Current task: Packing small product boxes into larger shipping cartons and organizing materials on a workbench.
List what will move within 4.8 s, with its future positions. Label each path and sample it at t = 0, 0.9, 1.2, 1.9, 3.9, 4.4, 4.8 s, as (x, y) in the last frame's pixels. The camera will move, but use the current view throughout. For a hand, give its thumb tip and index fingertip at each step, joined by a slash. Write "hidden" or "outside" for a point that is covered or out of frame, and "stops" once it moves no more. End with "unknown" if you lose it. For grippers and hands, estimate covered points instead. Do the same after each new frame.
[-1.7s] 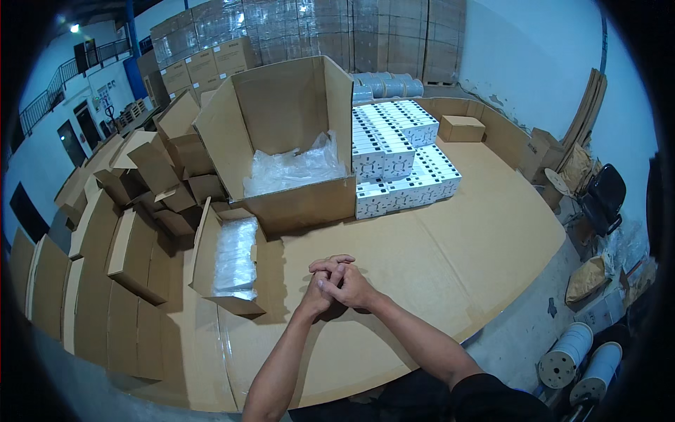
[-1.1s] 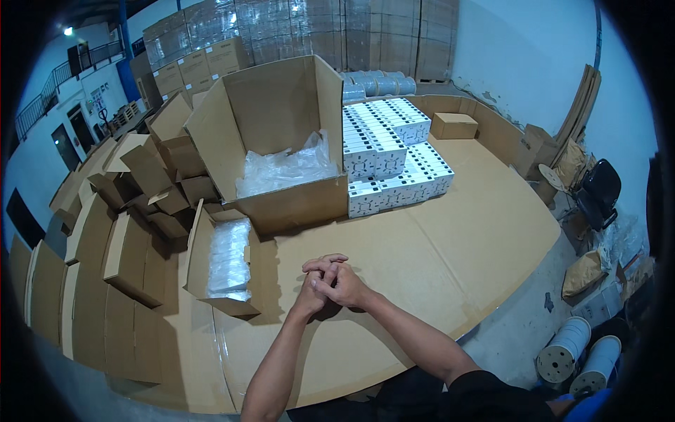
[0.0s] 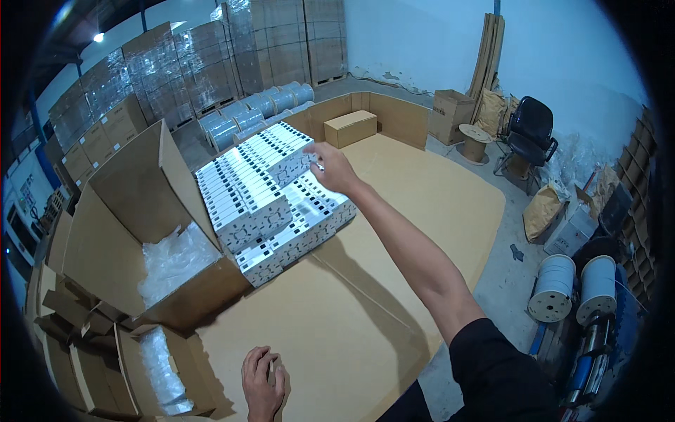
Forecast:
small white product box: (305, 157) (309, 163) (320, 158) (237, 337) (228, 337) stops
clear bubble wrap bag: hidden hidden hidden hidden (207, 224) (198, 224) (181, 234)
left hand: (278, 371)/(274, 360) (273, 366)/(270, 355) (274, 362)/(270, 351) (227, 342)/(232, 332) (206, 216)/(203, 209) (200, 224)/(196, 229) (165, 227)/(165, 223)
right hand: (311, 166)/(304, 154) (319, 161)/(312, 153) (332, 162)/(326, 152) (255, 338)/(243, 329) (277, 328)/(264, 315) (276, 329)/(264, 316) (270, 326)/(259, 315)

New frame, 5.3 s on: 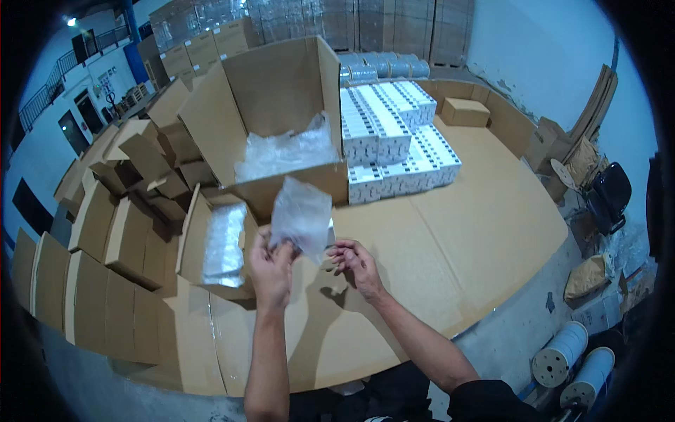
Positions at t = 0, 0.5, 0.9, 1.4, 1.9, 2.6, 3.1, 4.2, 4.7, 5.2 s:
small white product box: (329, 232) (329, 232) (329, 232) (329, 232) (329, 232) (329, 232) (329, 232) (330, 207) (322, 228) (317, 248)
clear bubble wrap bag: (302, 218) (319, 281) (321, 277) (321, 276) (323, 279) (315, 277) (319, 276) (315, 269) (315, 269) (316, 278)
left hand: (291, 242)/(283, 226) (303, 308)/(295, 293) (298, 261)/(305, 270) (316, 270)/(307, 267) (325, 282)/(303, 267) (324, 277)/(302, 266) (334, 291)/(311, 263) (326, 282)/(303, 259) (324, 280)/(301, 260) (320, 273)/(302, 262)
right hand: (345, 252)/(339, 245) (336, 262)/(332, 263) (324, 269)/(332, 261) (332, 264)/(335, 266) (335, 255)/(333, 241) (321, 270)/(319, 262) (313, 260)/(297, 247) (351, 217)/(357, 210) (346, 227)/(350, 218) (337, 238)/(340, 229)

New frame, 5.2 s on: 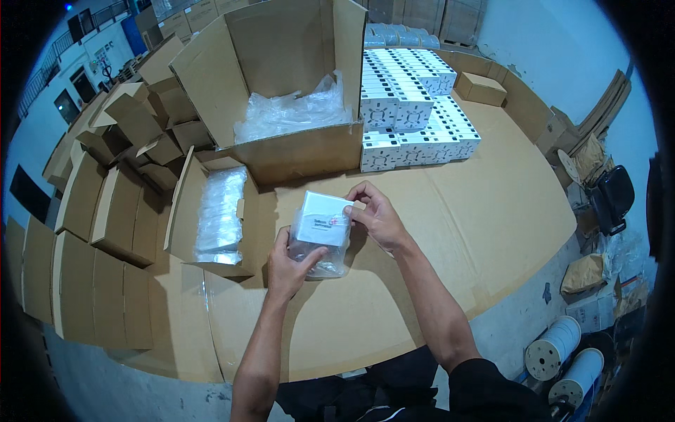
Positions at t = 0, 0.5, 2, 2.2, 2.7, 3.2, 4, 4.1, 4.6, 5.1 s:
small white product box: (323, 219) (318, 214) (324, 229) (323, 228) (324, 229) (321, 229) (241, 212) (224, 224) (209, 241) (203, 242)
clear bubble wrap bag: (320, 253) (318, 236) (323, 232) (322, 229) (320, 230) (322, 232) (242, 213) (224, 226) (210, 243) (204, 243)
left hand: (325, 248)/(305, 234) (300, 216)/(302, 216) (308, 223)/(305, 225) (305, 220)/(299, 226) (307, 221)/(293, 208) (315, 232)/(310, 217) (301, 342)/(282, 311) (298, 347)/(280, 320) stops
right hand: (345, 209)/(349, 199) (332, 215)/(331, 205) (336, 219)/(333, 215) (334, 217)/(339, 210) (336, 230)/(329, 213) (335, 231)/(329, 217) (273, 219)/(269, 199) (256, 227)/(254, 210) (248, 247)/(223, 222) (228, 259)/(205, 229)

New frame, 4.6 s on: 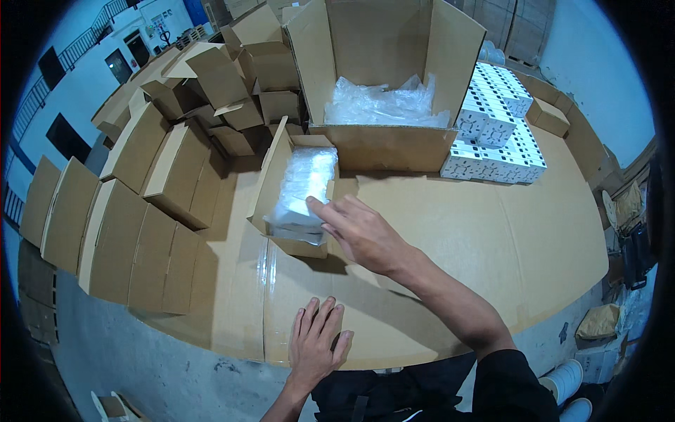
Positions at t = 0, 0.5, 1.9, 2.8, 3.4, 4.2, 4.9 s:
small white product box: (296, 216) (286, 216) (294, 234) (329, 272) (328, 273) hidden hidden
clear bubble wrap bag: (293, 218) (283, 218) (294, 235) (329, 274) (328, 275) hidden hidden
small lidded cardboard carton of wrapped products: (298, 194) (298, 194) (306, 198) (387, 264) (387, 266) (387, 260) (395, 273)
left hand: (347, 334)/(339, 310) (349, 333)/(341, 309) (321, 235)/(272, 224) (364, 293)/(315, 240) (341, 299)/(308, 259) (362, 291)/(346, 272) (348, 304)/(336, 263)
right hand: (333, 229)/(313, 200) (307, 238)/(287, 203) (414, 272)/(428, 218) (403, 297)/(441, 246) (413, 310)/(414, 297) (416, 297)/(410, 283) (413, 311)/(412, 291)

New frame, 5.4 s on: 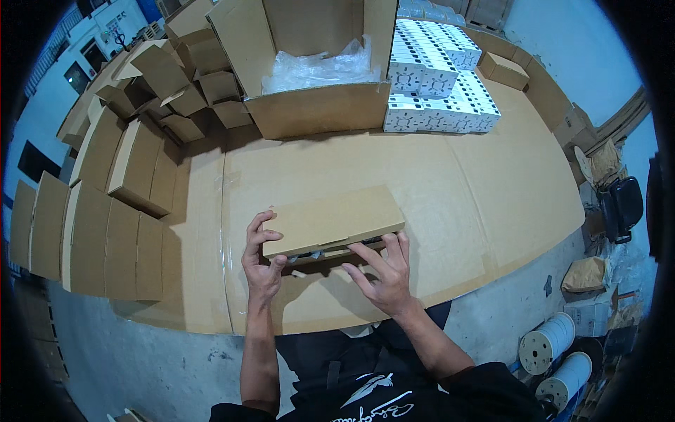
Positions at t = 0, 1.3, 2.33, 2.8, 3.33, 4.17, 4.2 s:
left hand: (293, 263)/(280, 235) (289, 262)/(283, 252) (328, 261)/(319, 250) (328, 261)/(323, 250) (324, 255)/(321, 250) (316, 256)/(291, 221) (317, 254)/(291, 220)
right hand: (351, 266)/(356, 248) (388, 244)/(397, 231) (352, 260)/(354, 253) (348, 261)/(350, 255) (349, 250)/(351, 243) (433, 218)/(436, 198) (435, 218)/(436, 199)

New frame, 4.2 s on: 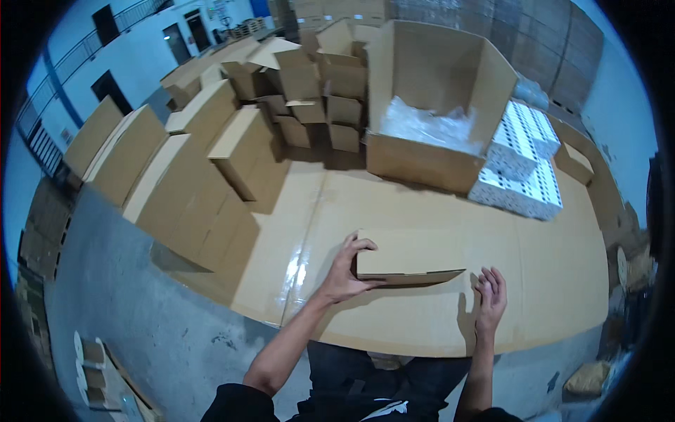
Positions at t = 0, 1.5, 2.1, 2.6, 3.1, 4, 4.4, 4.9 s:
small lidded cardboard carton of wrapped products: (409, 260) (222, 99) (228, 97) (229, 101) (228, 108) stops
left hand: (384, 283)/(375, 247) (220, 109)/(188, 89) (227, 104)/(193, 89) (233, 109)/(200, 100) (225, 127)/(195, 110) (230, 113)/(220, 97) (228, 76)/(228, 59) (219, 76)/(226, 73)
right hand: (486, 281)/(491, 266) (488, 280)/(489, 268) (488, 279)/(488, 267) (487, 280)/(486, 268) (487, 278)/(486, 268) (487, 281)/(486, 270) (477, 286)/(478, 280) (469, 287)/(474, 283)

